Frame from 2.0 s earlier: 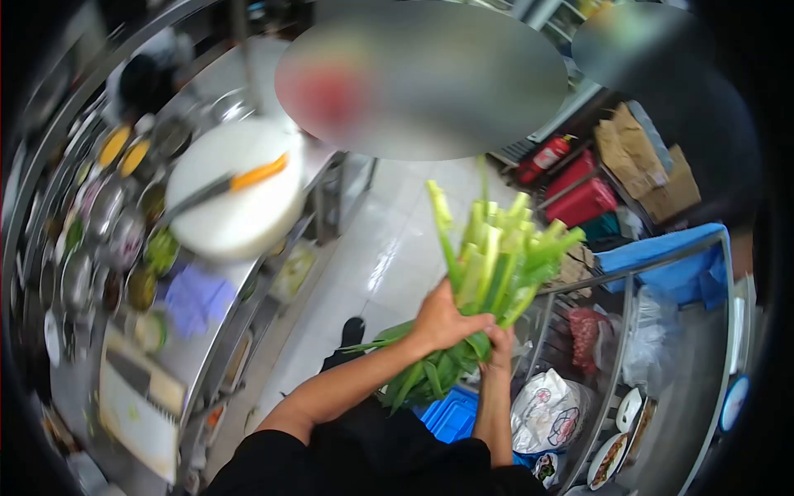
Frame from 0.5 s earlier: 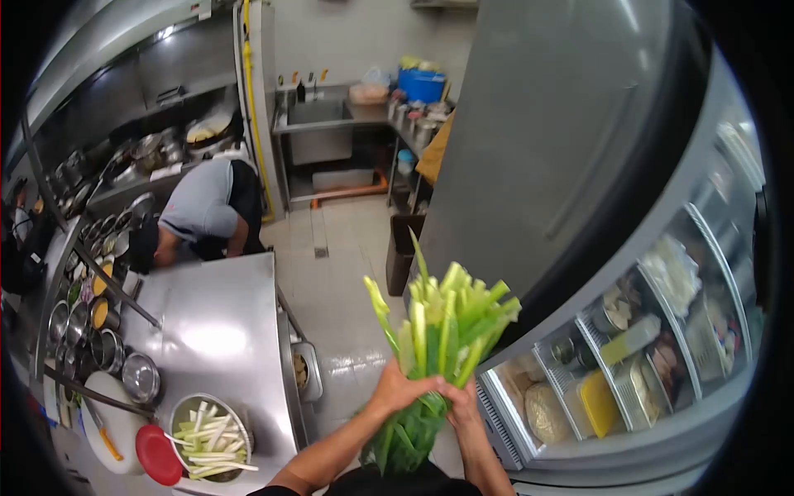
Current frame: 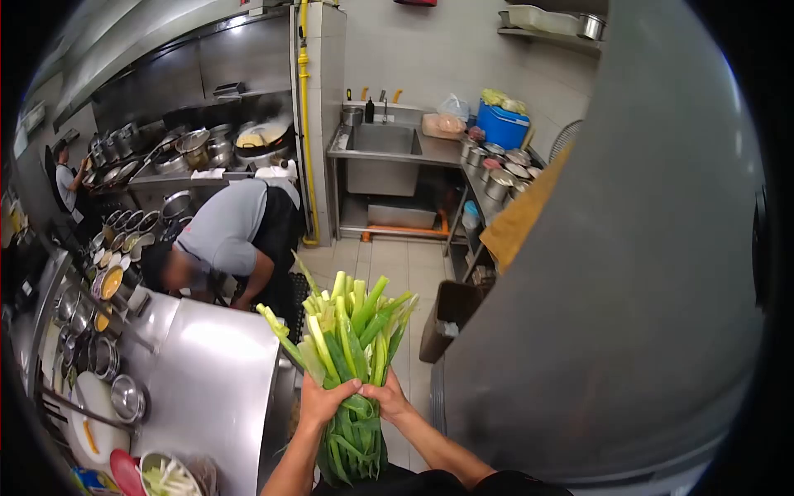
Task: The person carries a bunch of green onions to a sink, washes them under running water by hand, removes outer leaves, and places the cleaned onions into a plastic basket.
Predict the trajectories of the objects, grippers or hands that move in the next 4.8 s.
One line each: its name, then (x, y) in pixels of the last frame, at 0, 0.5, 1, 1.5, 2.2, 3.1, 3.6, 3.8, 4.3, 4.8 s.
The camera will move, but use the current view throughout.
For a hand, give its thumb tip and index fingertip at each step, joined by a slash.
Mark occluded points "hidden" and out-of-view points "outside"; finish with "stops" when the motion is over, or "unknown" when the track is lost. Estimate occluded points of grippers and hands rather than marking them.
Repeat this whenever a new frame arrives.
large bunch of green onions: (351, 378) (377, 152) (395, 96) (380, 101) (390, 97) stops
white plastic basket: hidden hidden (377, 159) (377, 159) (392, 113) (386, 126) (386, 122) (382, 122) (385, 137) (376, 132)
left hand: (359, 382)/(344, 359) (381, 208)/(374, 202) (380, 135)/(375, 138) (372, 121)/(364, 122) (380, 121)/(382, 125) (387, 125)/(382, 125) (387, 117)/(383, 114) (381, 111)/(377, 110) (367, 123)/(368, 128) (351, 127)/(354, 133)
right hand: (362, 387)/(365, 355) (382, 216)/(387, 209) (380, 140)/(386, 144) (381, 127)/(389, 133) (403, 113)/(408, 115) (395, 121)/(396, 126) (398, 122)/(398, 126) (401, 123)/(399, 127) (410, 136)/(408, 141) (374, 113)/(379, 111)

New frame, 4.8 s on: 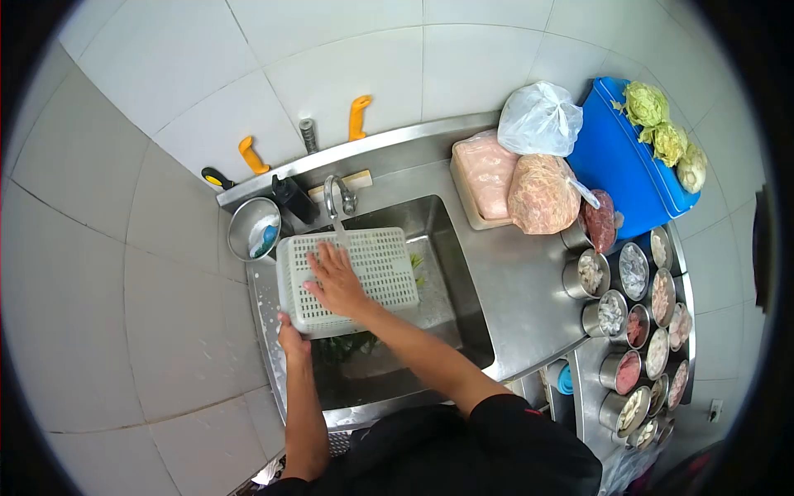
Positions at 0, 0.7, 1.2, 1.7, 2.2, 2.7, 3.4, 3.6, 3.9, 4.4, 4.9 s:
large bunch of green onions: (341, 347) (341, 347) (341, 347) (341, 347) (341, 347) (341, 347) (341, 347) (341, 347) (341, 347) (338, 264) (349, 283)
white plastic basket: (347, 279) (426, 291) (361, 279) (351, 257) (360, 258) (492, 276) (536, 332) stops
round metal sink strainer: (392, 307) (392, 307) (392, 307) (392, 307) (392, 307) (392, 307) (392, 307) (392, 307) (387, 297) (422, 327) (431, 347)
left hand: (281, 311)/(296, 306) (354, 308)/(367, 301) (304, 320)/(318, 309) (302, 290)/(307, 276) (370, 227)/(383, 229) (347, 232)/(353, 230) (347, 225)/(351, 222) (350, 235)/(357, 231) (374, 346)/(373, 347) (354, 263)/(352, 261) (367, 261)/(368, 257)
right hand: (320, 274)/(329, 246) (463, 255)/(485, 234) (417, 284)/(424, 264) (395, 292)/(392, 275) (411, 261)/(418, 234) (553, 291)/(547, 293) (576, 293)/(586, 290) (493, 309)/(497, 302) (367, 303)/(378, 304) (392, 337)/(403, 337) (372, 264)/(372, 266)

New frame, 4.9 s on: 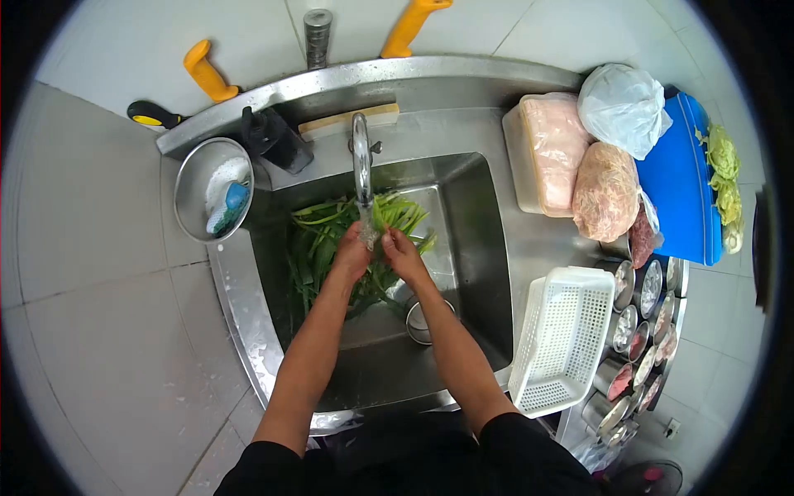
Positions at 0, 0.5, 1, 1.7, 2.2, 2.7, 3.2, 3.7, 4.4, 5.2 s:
large bunch of green onions: (341, 246) (341, 246) (351, 253) (351, 250) (375, 274) (368, 275) stops
handful of green onions: hidden hidden hidden hidden hidden (392, 240) (347, 242) (319, 258) (388, 239) (328, 280)
left hand: (377, 231)/(377, 223) (370, 212)/(379, 211) (315, 215)/(303, 220) (341, 265)/(327, 254) (351, 269)/(331, 257) (378, 204)/(379, 193) (298, 201)/(294, 182) (335, 249)/(334, 248) (377, 184)/(381, 186) (341, 235)/(337, 238)
right hand: (385, 238)/(382, 236) (407, 285)/(404, 288) (425, 303)/(434, 290) (356, 245)/(356, 227) (363, 245)/(367, 246) (402, 275)/(394, 279) (422, 286)/(419, 289) (378, 230)/(385, 226) (425, 281)/(421, 289) (369, 247)/(370, 242)

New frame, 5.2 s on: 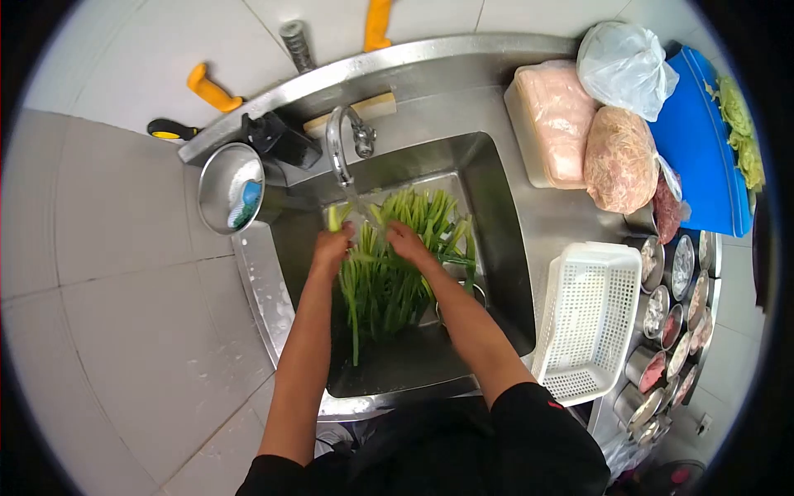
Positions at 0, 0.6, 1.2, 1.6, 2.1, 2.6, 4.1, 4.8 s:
handful of green onions: (344, 267) (362, 204) (304, 262) (336, 276) (369, 214) (315, 247) (291, 224) (299, 242)
left hand: (353, 222)/(352, 226) (322, 158)/(324, 156) (283, 228)/(277, 223) (335, 238)/(333, 235) (365, 182)/(363, 182) (303, 219)/(296, 208) (241, 202)/(240, 189) (263, 212)/(265, 209)
right hand: (386, 235)/(388, 229) (438, 262)/(437, 271) (398, 271)/(396, 263) (378, 226)/(377, 222) (438, 249)/(437, 256) (456, 263)/(459, 259) (403, 258)/(406, 265) (384, 268)/(385, 250)

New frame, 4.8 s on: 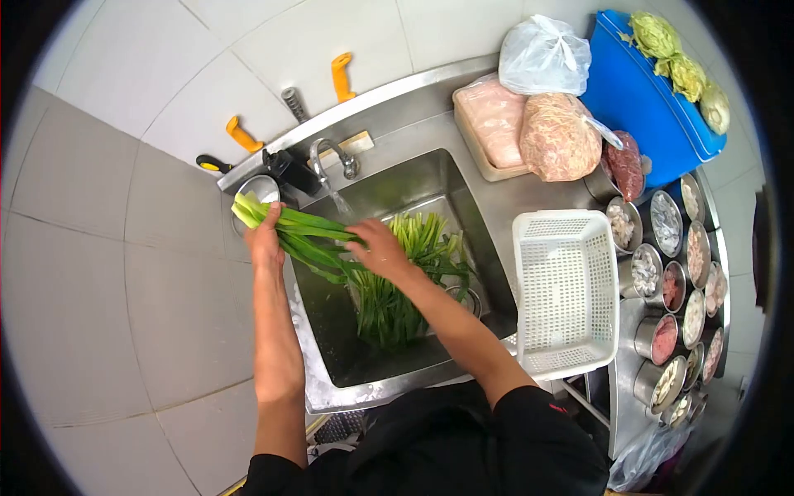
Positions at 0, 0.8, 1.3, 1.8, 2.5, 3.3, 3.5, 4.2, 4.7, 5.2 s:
handful of green onions: (301, 233) (504, 220) (572, 270) stops
a few green onion stalks: hidden hidden hidden hidden (365, 266) (358, 240) (349, 243) (344, 243) (343, 240) (312, 211)
left hand: (274, 202)/(277, 204) (533, 168)/(536, 163) (501, 238)/(491, 221) (360, 320)/(361, 320) (365, 239)/(364, 241) (350, 206)/(352, 205) (342, 211)/(345, 206) (342, 208)/(349, 209) (342, 205)/(347, 201) (288, 177)/(293, 176)
right hand: (357, 241)/(357, 228) (508, 315)/(547, 246) (568, 293)/(600, 267) (433, 259)/(438, 260) (374, 249)/(382, 245) (359, 212)/(367, 206) (347, 218)/(352, 211) (353, 216)/(356, 216) (393, 188)/(401, 192) (364, 218)/(364, 223)

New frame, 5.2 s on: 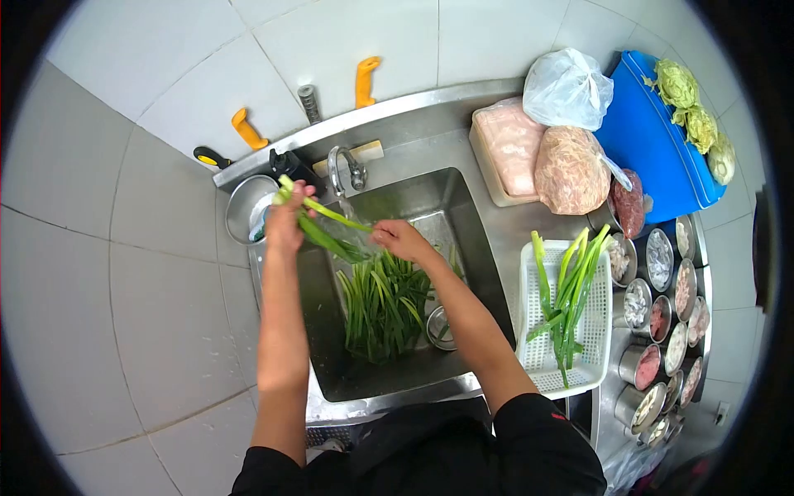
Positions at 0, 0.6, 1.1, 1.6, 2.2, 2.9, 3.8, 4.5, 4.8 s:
a few green onion stalks: (320, 223) (363, 247) (387, 238) (340, 245) (361, 232) (331, 222) (310, 219) (318, 247) (420, 259)
left hand: (299, 184)/(303, 184) (357, 203)/(362, 205) (375, 207)/(377, 202) (341, 208)/(344, 204) (347, 190)/(352, 189) (298, 187)/(303, 186) (264, 191)/(269, 187) (273, 203)/(282, 196) (400, 219)/(407, 218)
right hand: (374, 235)/(373, 240) (394, 236)/(405, 209) (474, 268)/(486, 250) (374, 220)/(371, 221) (362, 228)/(365, 214) (371, 258)/(369, 249) (407, 240)/(417, 224) (425, 249)/(433, 242) (428, 272)/(429, 253)

